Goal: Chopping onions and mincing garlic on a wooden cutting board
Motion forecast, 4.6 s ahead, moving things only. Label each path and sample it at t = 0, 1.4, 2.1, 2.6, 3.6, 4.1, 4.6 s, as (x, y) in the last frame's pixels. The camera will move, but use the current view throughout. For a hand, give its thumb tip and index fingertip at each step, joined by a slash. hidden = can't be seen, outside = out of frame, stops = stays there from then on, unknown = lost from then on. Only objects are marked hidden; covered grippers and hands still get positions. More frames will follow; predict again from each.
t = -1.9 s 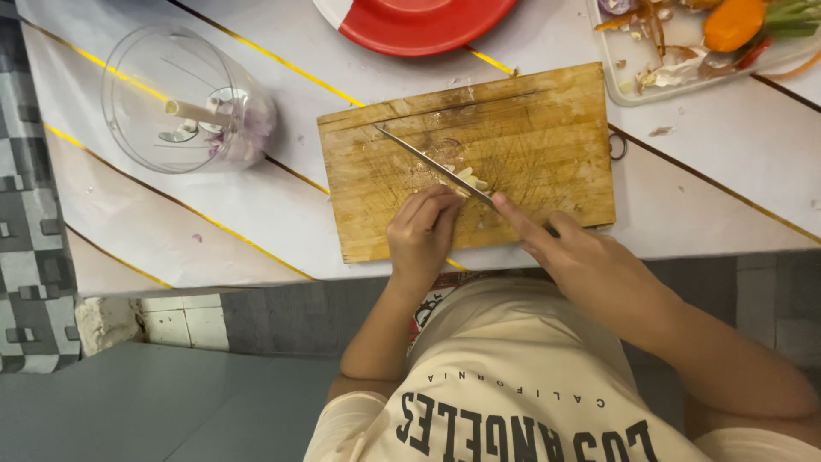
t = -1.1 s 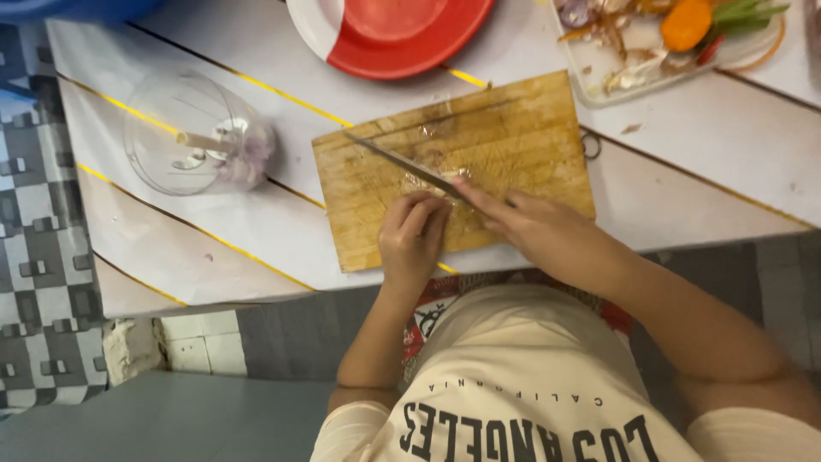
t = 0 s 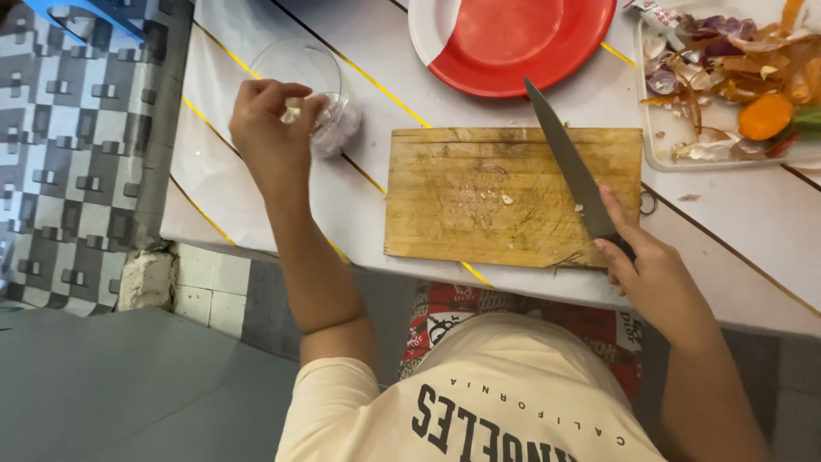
black-handled kitchen knife: (582, 187) (574, 181) (549, 161) (549, 161) (549, 217) (540, 237) (540, 242)
peeled garlic clove: hidden hidden outside (784, 137) (494, 210) stops
left hand: (321, 98)/(310, 95) (274, 125)/(262, 58) (434, 110)/(441, 83) (416, 117)/(419, 96) (494, 222)/(493, 218) stops
right hand: (602, 247)/(601, 187) (587, 237)/(596, 182) outside (760, 149)/(806, 124) (565, 263)/(565, 212) (589, 305)/(565, 251) (601, 317)/(564, 258)

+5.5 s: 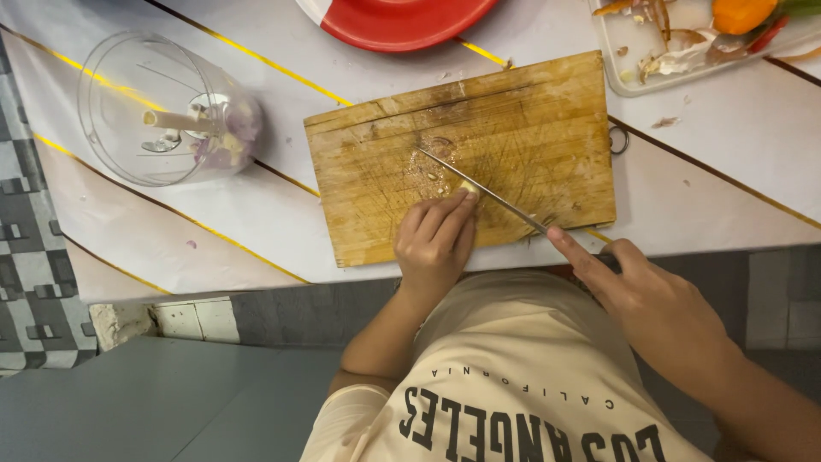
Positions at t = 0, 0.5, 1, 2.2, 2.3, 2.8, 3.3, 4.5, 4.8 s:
black-handled kitchen knife: (526, 218) (520, 220) (523, 215) (530, 221) (530, 221) (549, 194) (712, 95) (539, 231) (519, 215)
left hand: (470, 205)/(475, 196) (475, 201)/(472, 201) (479, 202)/(476, 202) (479, 195)/(475, 202) (486, 194)/(473, 197) (483, 200)/(476, 206) (483, 202)/(477, 202) (465, 207)/(467, 199) (466, 207)/(470, 202)
right hand: (596, 289)/(554, 236) (610, 282)/(540, 237) (614, 288)/(552, 235) (620, 299)/(560, 238) (626, 295)/(560, 242) (643, 276)/(577, 215) (724, 179)/(748, 117) (624, 304)/(575, 244) (601, 287)/(551, 230)

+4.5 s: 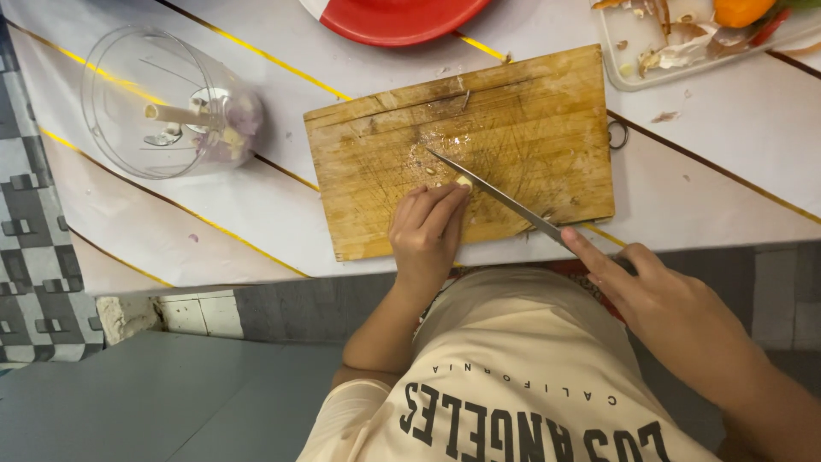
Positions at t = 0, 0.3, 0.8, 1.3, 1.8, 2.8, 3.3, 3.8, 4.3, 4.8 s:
black-handled kitchen knife: (539, 222) (521, 206) (521, 211) (512, 209) (506, 207) (508, 214) (528, 182) (542, 188) (577, 183) (568, 186)
peeled garlic clove: (463, 182) (466, 185) (467, 186) (471, 189) (470, 181) (474, 177) (459, 170) (463, 169) (159, 132) hidden
left hand: (463, 196)/(466, 189) (464, 197)/(468, 191) (467, 199)/(471, 196) (468, 199)/(472, 199) (464, 198)/(469, 197) (466, 197)/(468, 196) (478, 198)/(482, 167) (478, 204)/(473, 176) (149, 115)/(147, 102) (383, 163)/(380, 165)
right hand: (623, 296)/(574, 235) (600, 279)/(550, 220) (601, 280)/(548, 223) (604, 280)/(534, 221) (606, 278)/(528, 220) (604, 286)/(534, 227) (578, 258)/(564, 200) (602, 259)/(590, 189) (627, 257)/(617, 186) (619, 257)/(611, 188)

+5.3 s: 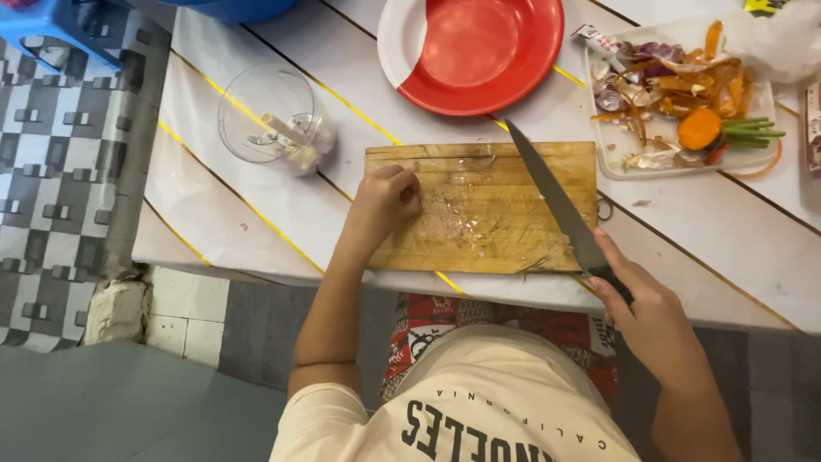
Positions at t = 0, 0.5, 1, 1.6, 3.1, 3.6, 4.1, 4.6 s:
black-handled kitchen knife: (567, 214) (556, 217) (554, 217) (559, 178) (526, 170) (521, 213) (517, 235) (518, 223)
left hand: (408, 195)/(408, 193) (419, 198)/(429, 188) (331, 142)/(331, 150) (395, 170)/(381, 146) (474, 226)/(473, 215) (480, 219)/(481, 211) (483, 219)/(477, 218) (484, 220)/(479, 220)
right hand: (598, 282)/(597, 231) (588, 286)/(586, 235) (587, 277)/(581, 226) outside (566, 211)/(555, 176) (550, 277)/(547, 229) (559, 307)/(541, 261) (580, 296)/(534, 249)

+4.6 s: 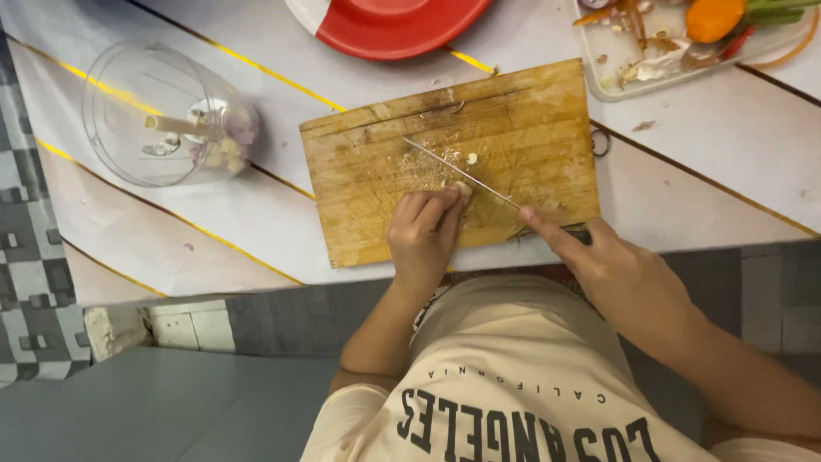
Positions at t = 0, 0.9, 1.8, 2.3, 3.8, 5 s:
black-handled kitchen knife: (505, 200) (499, 202) (498, 206) (499, 207) (485, 200) (505, 193)
right hand: (587, 260)/(528, 218) (576, 261)/(525, 218) (576, 271)/(522, 220) (574, 269)/(522, 219) (565, 257)/(506, 211) (565, 256)/(535, 199)

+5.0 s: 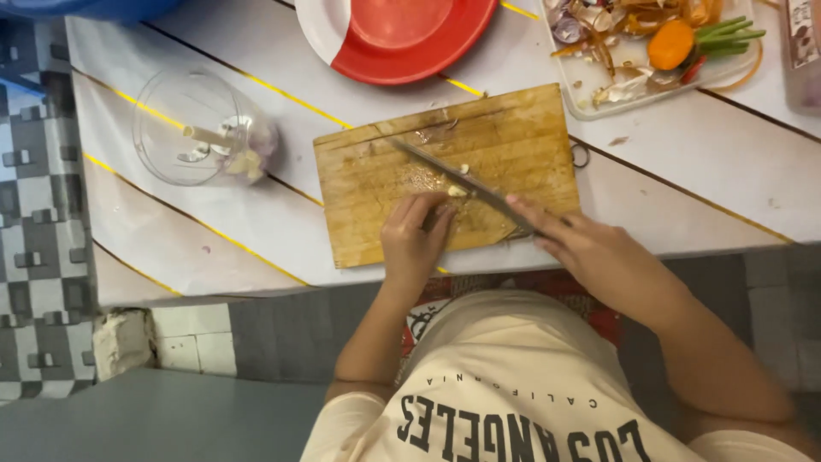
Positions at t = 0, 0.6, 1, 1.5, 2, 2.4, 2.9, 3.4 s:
black-handled kitchen knife: (488, 196) (525, 172) (544, 162) (521, 166) (478, 118) stops
peeled garlic clove: (458, 187) (459, 182) (433, 180) (198, 162) hidden hidden hidden hidden
peeled garlic clove: hidden hidden hidden hidden hidden hidden outside (495, 153)
left hand: (449, 208)/(447, 199) (461, 198)/(466, 198) (435, 201)/(447, 184) (178, 138)/(168, 117) (381, 109)/(389, 71) (376, 111)/(387, 90) (377, 113)/(393, 91) (358, 134)/(359, 116)
right hand: (541, 250)/(512, 198) (567, 240)/(553, 181) (583, 236)/(574, 175) (559, 229)/(549, 172) (624, 66)/(610, 49) outside outside (493, 166)/(494, 146)

